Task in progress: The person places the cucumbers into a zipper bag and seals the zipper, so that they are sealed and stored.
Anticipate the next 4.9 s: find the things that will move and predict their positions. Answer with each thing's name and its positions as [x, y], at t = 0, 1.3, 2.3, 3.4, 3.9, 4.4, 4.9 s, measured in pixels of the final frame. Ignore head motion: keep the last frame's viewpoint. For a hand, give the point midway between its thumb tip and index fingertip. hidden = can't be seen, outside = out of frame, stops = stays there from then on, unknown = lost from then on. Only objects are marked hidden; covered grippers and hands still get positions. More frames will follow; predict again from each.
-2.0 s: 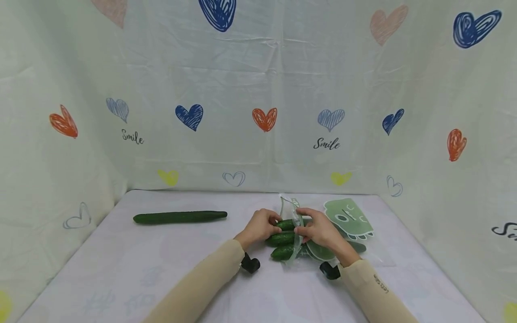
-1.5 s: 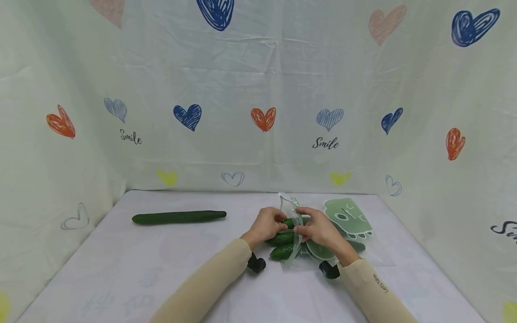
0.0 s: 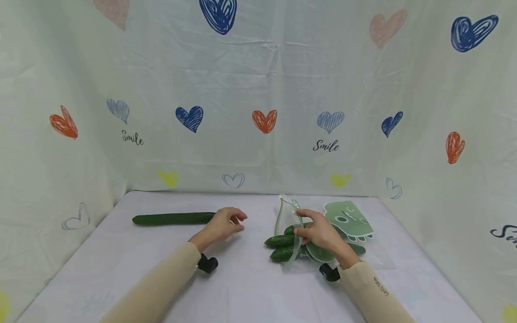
green cucumber: [179, 218] [180, 218] [184, 220] [257, 224] [275, 220] [284, 223] [281, 223]
left hand: [242, 226] [174, 222] [177, 223] [251, 227] [270, 224] [279, 225] [257, 229]

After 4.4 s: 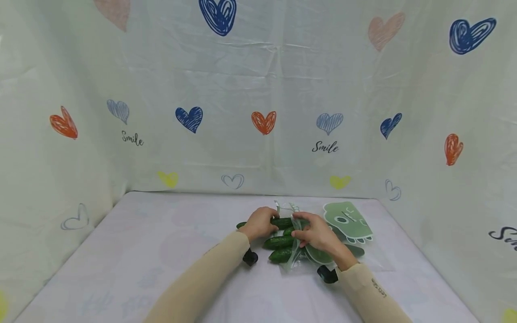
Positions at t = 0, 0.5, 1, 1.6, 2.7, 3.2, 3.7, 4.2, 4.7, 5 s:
green cucumber: [283, 223] [280, 224] [279, 224] [279, 224] [290, 222] [293, 221] [318, 219] [323, 218] stops
left hand: [278, 226] [255, 230] [241, 231] [244, 227] [264, 226] [269, 224] [279, 221] [281, 222] stops

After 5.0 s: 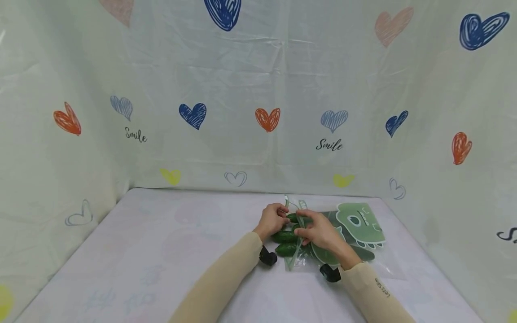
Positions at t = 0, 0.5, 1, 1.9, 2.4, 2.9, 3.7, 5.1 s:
left hand: [288, 219] [288, 218] [284, 223] [274, 241] [275, 238] [288, 238] [292, 239] [283, 252]

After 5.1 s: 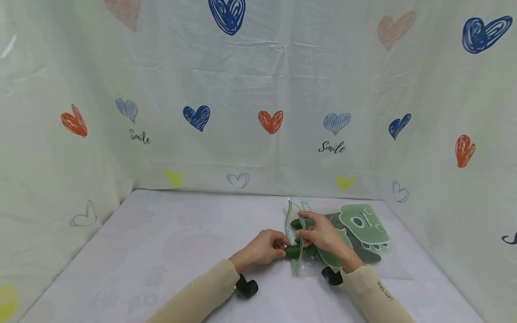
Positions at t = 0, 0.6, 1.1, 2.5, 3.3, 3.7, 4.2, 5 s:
green cucumber: [311, 252] [319, 253] [325, 252] [342, 246] stops
left hand: [286, 254] [295, 255] [303, 257] [291, 252] [283, 223] [286, 216] [287, 214] [291, 213]
right hand: [295, 225] [297, 222] [298, 221] [298, 223] [295, 216] [293, 205] [291, 201] [290, 200]

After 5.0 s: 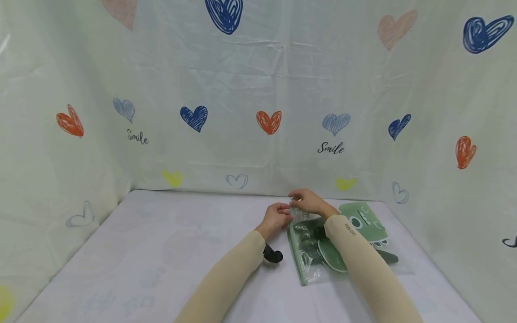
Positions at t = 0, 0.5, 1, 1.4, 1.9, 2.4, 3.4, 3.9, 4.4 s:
left hand: [290, 215] [292, 208] [296, 204] [297, 204] [292, 216] [288, 225] [295, 248] [296, 259] [297, 268]
right hand: [288, 201] [293, 200] [295, 201] [296, 201] [298, 199] [296, 202] [301, 196] stops

